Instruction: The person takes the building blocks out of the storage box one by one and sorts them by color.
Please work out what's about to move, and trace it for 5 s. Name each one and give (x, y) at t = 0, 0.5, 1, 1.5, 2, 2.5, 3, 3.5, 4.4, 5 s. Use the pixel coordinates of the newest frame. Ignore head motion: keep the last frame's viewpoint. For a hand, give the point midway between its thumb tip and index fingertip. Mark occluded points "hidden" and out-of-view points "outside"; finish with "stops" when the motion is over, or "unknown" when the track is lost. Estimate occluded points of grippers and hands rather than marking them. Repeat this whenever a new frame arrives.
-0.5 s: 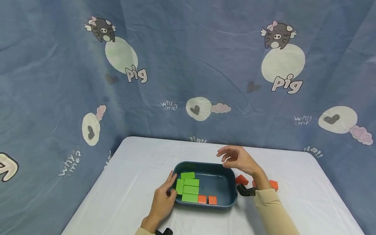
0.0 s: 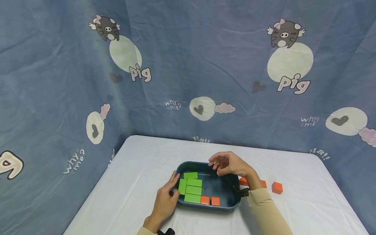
right hand: (208, 166) (203, 178) (204, 191) (206, 196) (208, 197) stops

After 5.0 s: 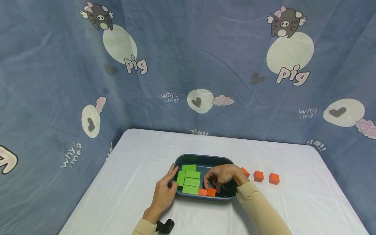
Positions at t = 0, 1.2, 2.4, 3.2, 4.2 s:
orange cube block: (211, 193) (230, 171) (287, 175) (292, 181) (289, 183)
right hand: (207, 189) (227, 170) (282, 176) (287, 180) (285, 178)

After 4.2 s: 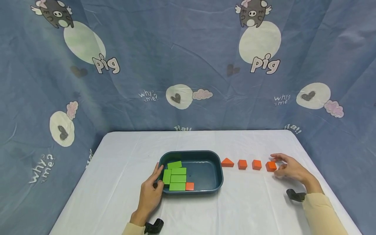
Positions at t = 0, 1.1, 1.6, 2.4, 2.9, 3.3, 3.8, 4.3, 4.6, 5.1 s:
right hand: (265, 164) (244, 146) (219, 141) (197, 135) (185, 138) (177, 144) (174, 152) (171, 163) (172, 168) (175, 171)

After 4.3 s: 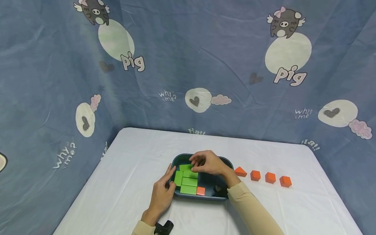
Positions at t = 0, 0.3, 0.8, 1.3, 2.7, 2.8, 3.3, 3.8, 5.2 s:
green rectangular block: (190, 174) (190, 174) (190, 174) (192, 173) (191, 165) (192, 164) (197, 159) (215, 158) (251, 188)
right hand: (186, 166) (186, 171) (188, 173) (190, 173) (189, 165) (190, 164) (194, 158) (211, 157) (246, 187)

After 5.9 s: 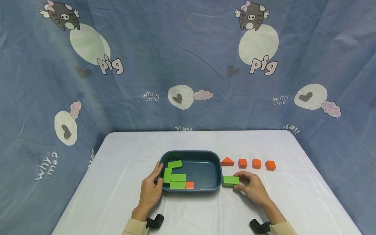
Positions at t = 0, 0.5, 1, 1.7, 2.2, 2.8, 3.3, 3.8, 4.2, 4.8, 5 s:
right hand: (228, 181) (228, 182) (229, 172) (225, 152) (214, 141) (191, 136) (179, 141) (168, 151) (166, 159) (168, 164) (169, 166)

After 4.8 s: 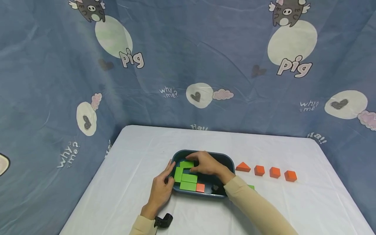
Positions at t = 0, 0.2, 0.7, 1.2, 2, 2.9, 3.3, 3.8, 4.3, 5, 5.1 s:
green rectangular block: (187, 164) (187, 166) (188, 166) (190, 167) (196, 157) (240, 159) (260, 169) (270, 182) (269, 192) (265, 193) (265, 193)
right hand: (182, 163) (183, 165) (185, 166) (187, 166) (191, 159) (235, 160) (254, 170) (264, 183) (262, 192) (258, 193) (258, 193)

